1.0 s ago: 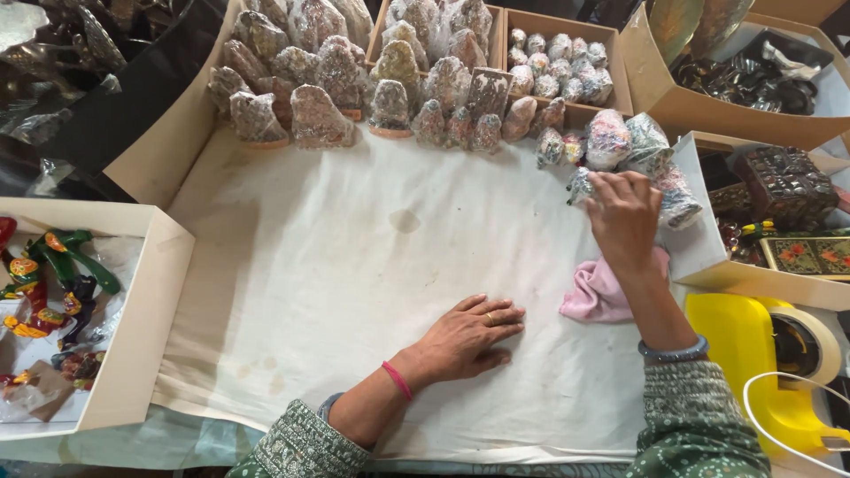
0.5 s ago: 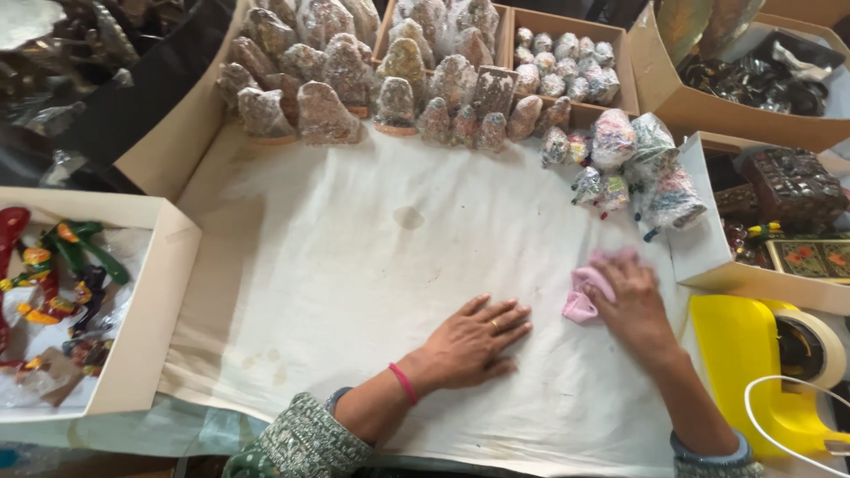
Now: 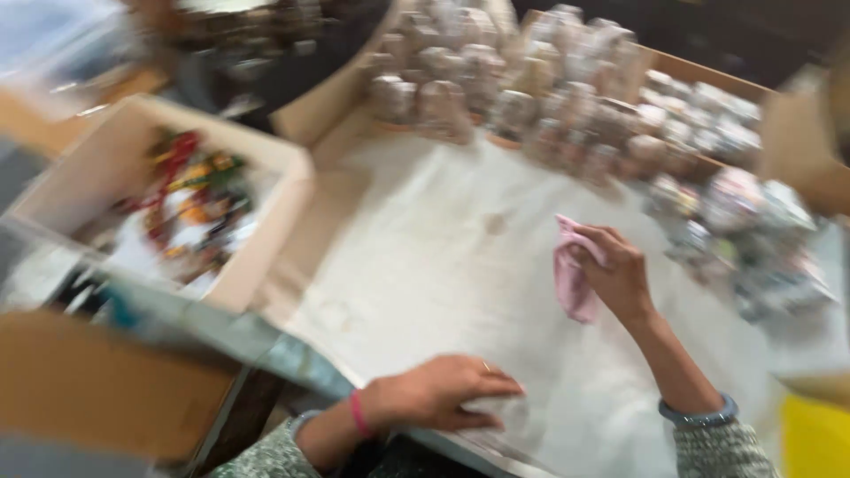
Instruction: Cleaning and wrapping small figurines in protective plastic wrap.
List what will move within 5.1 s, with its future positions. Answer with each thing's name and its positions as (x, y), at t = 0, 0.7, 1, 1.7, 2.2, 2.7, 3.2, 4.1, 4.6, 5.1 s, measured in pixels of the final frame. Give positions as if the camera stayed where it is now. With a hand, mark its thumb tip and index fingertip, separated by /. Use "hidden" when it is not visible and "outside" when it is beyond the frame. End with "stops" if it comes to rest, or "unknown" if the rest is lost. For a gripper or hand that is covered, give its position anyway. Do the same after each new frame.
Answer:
pink cloth: (574, 270) (529, 246) (537, 231) (539, 229) (538, 223) (539, 225) (519, 240) (544, 232) (536, 260) (535, 235)
small painted figurine with dark turban: (197, 263) (197, 263) (197, 263) (217, 247) (187, 197) (167, 197) (258, 190) (503, 197) (523, 209) (514, 210)
left hand: (499, 429)/(522, 395) (151, 204)/(147, 206) (186, 200)/(166, 192) (226, 242)/(213, 230) (200, 197)/(202, 189) (197, 214)/(184, 170) (290, 221)/(273, 185) (503, 224)/(514, 197) (521, 238)/(524, 186) (515, 233)/(517, 196)
right hand: (577, 254)/(571, 228) (521, 251)/(517, 226) (529, 242)/(531, 226) (532, 245)/(531, 228) (529, 239)/(530, 220) (530, 242)/(529, 222) (516, 244)/(515, 217) (563, 220)/(562, 212) (548, 230)/(540, 217) (541, 232)/(544, 208)

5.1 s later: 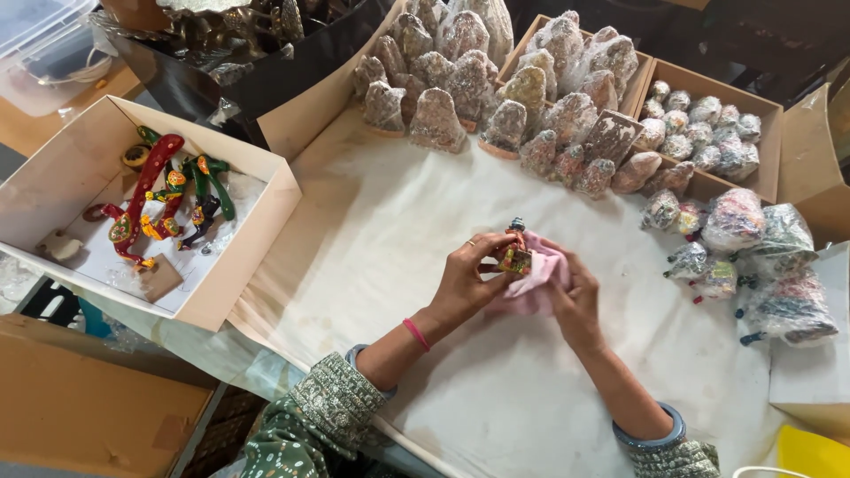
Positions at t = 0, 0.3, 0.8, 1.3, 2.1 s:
pink cloth: (537, 276) (540, 280) (545, 286) (551, 262) (522, 272)
small painted figurine with dark turban: (514, 251) (522, 253) (526, 254) (513, 239) (501, 236)
left hand: (515, 273)/(517, 234) (512, 277)/(518, 231) (521, 286)/(525, 235) (510, 269)/(510, 222) (508, 262)/(501, 217)
right hand: (542, 269)/(546, 242) (525, 279)/(535, 244) (532, 277)/(544, 259) (556, 262)/(569, 238) (517, 290)/(512, 272)

